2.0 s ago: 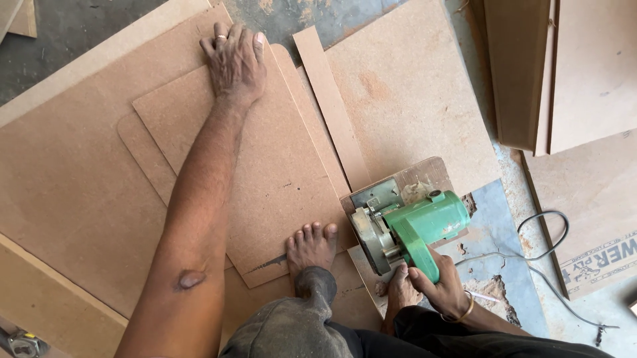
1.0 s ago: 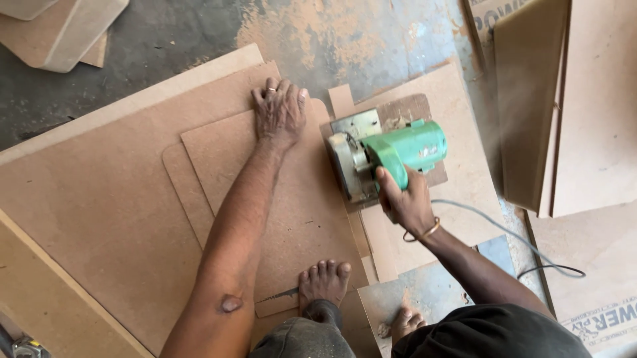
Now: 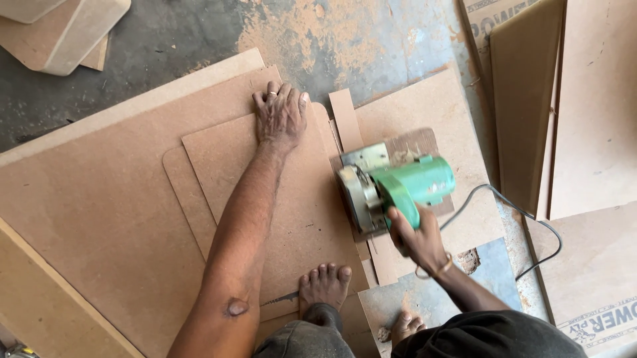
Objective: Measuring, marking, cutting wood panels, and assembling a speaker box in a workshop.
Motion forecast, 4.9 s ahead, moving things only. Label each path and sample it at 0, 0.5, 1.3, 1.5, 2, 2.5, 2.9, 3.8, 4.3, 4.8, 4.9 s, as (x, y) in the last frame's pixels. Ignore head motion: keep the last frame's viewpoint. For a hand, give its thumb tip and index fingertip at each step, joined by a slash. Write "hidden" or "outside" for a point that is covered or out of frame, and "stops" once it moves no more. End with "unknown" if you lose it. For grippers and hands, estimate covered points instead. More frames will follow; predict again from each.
green circular saw: (395, 189) (372, 109) (456, 216) (479, 210) (453, 209) stops
MDF panel with rounded corners: (185, 189) (185, 189) (185, 189) (185, 189) (185, 189) (185, 189) (301, 186) hidden outside outside outside
rectangular MDF guide board: (277, 204) (275, 204) (277, 204) (286, 199) (277, 190) (217, 184) (144, 187) hidden hidden hidden hidden
left hand: (306, 94)/(298, 102) (304, 93)/(298, 103) (310, 88)/(304, 92) (314, 87)/(307, 86) (327, 108)/(308, 81) (272, 138)/(256, 95) (230, 160)/(202, 130) unknown
right hand: (392, 209)/(392, 220) (365, 109)/(367, 128) (516, 166)/(491, 173) (540, 177)/(508, 187) (535, 252)/(532, 251) (379, 267)/(378, 258) (361, 246)/(360, 237) outside outside outside outside

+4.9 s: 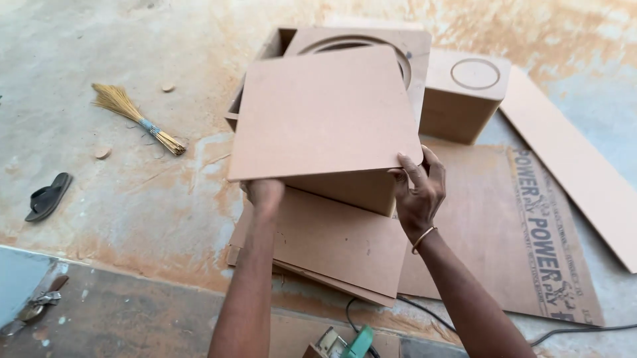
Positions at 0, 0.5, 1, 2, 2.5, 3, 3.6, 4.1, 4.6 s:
MDF panel with rounded corners: (324, 114) (338, 120) (365, 94) (360, 93) (360, 102) (353, 100) (349, 101) stops
left hand: (286, 165)/(255, 166) (243, 164)/(228, 167) (275, 134)/(255, 124) (274, 139)/(256, 123) (273, 143)/(263, 126) (270, 145)/(257, 127) (265, 146)/(253, 129) (263, 146)/(251, 128) (259, 147)/(249, 130)
right hand: (394, 167)/(400, 155) (378, 189)/(390, 175) (399, 162)/(403, 152) (418, 155)/(423, 142) (417, 63)/(425, 52) (411, 58)/(416, 53) (407, 56)/(409, 52) stops

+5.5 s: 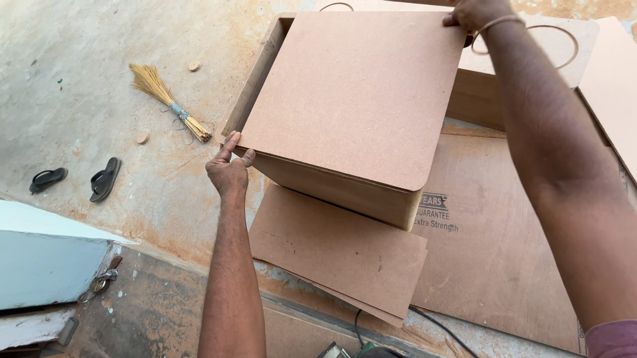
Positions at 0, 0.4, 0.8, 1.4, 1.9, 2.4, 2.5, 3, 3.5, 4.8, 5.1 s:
MDF panel with rounded corners: (352, 97) (352, 107) (348, 104) (345, 119) (363, 133) (382, 110) (384, 107) (369, 87) (371, 80) (411, 102) (417, 105)
left hand: (253, 154)/(241, 135) (250, 165)/(235, 146) (250, 164)/(234, 144) (273, 170)/(230, 143) (304, 309)/(294, 275) (296, 308)/(278, 274) (304, 258)/(283, 236) (330, 137)/(328, 156) (322, 144)/(328, 166) (456, 178)/(468, 212) (481, 165)/(489, 190)
right hand: (442, 19)/(453, 22) (430, 152)/(444, 128) (430, 165)/(441, 139) (426, 170)/(434, 143) (437, 188)/(433, 169) (464, 129)/(491, 107) (455, 99)/(497, 66) (431, 56)/(457, 28) (438, 47)/(461, 22) outside outside

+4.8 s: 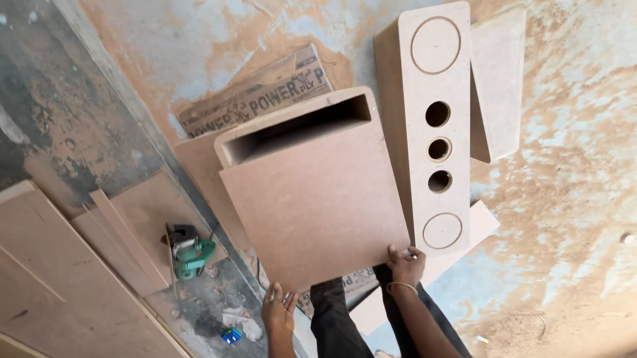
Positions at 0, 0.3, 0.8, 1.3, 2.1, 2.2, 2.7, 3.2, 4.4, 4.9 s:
MDF panel with rounded corners: (317, 204) (316, 209) (335, 208) (352, 196) (365, 196) (365, 196) (361, 201) (359, 204) (338, 217) (308, 220)
left hand: (273, 283)/(267, 287) (287, 288)/(281, 289) (301, 283)/(289, 284) (307, 278)/(293, 279) (303, 279)/(290, 278) (304, 278)/(291, 278) (303, 281)/(290, 283) (300, 282)/(289, 289) (288, 295)/(274, 295) (267, 229)/(250, 219)
right hand: (392, 247)/(413, 248) (395, 249)/(407, 250) (406, 244)/(411, 239) (421, 238)/(426, 235) (432, 249)/(434, 246) (432, 250)/(433, 247) (430, 253)/(433, 250) (424, 255)/(429, 255) (396, 266)/(409, 262) (380, 264)/(394, 263)

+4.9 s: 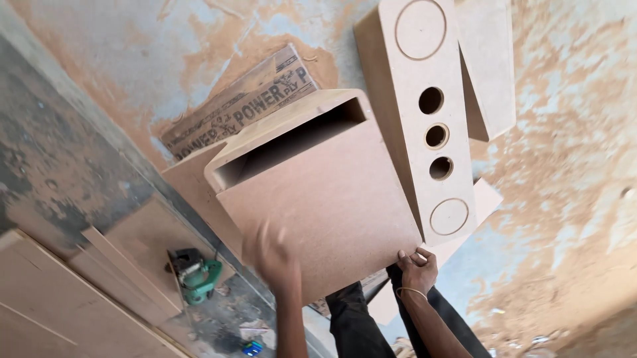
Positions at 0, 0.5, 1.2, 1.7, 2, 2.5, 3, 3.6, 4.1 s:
MDF panel with rounded corners: (320, 211) (313, 203) (311, 204) (309, 204) (310, 201) (313, 204) (321, 184) (337, 192) (313, 192)
left hand: (281, 231)/(263, 222) (309, 155)/(299, 138) (308, 155)/(300, 142) (305, 156)/(299, 141) (303, 154)/(297, 138) (304, 154)/(299, 140) (307, 133)/(301, 119) (305, 140)/(297, 127) (303, 144)/(294, 132)
right hand: (401, 252)/(416, 250) (394, 249)/(401, 250) (401, 251)/(403, 251) (399, 250)/(402, 251) (398, 246)/(402, 248) (396, 248)/(399, 249) (395, 232)/(396, 234) (398, 228)/(399, 228) (400, 233)/(405, 236)

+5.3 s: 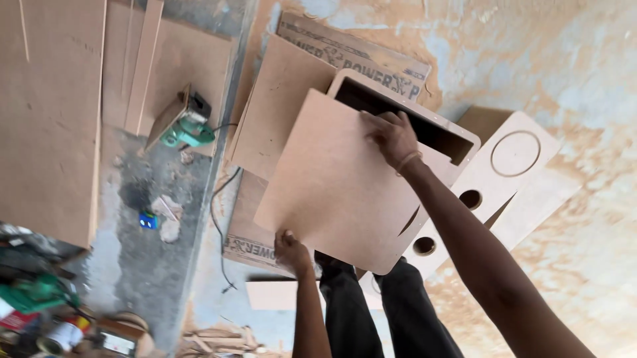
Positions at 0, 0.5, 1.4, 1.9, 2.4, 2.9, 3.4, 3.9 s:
MDF panel with rounded corners: (343, 184) (332, 191) (342, 196) (350, 192) (362, 191) (377, 174) (360, 153) (325, 158)
left hand: (288, 232)/(291, 233) (289, 241)/(290, 242) (300, 242)/(294, 240) (304, 234)/(298, 231) (308, 224)/(296, 219) (344, 254)/(354, 256) (345, 241)/(356, 246) (331, 246)/(341, 248)
right hand: (373, 140)/(365, 114) (354, 151)/(353, 130) (359, 151)/(363, 132) (389, 144)/(389, 135) (419, 147)/(427, 140) (442, 174)/(449, 164) (427, 152)/(435, 148) (391, 143)/(391, 137)

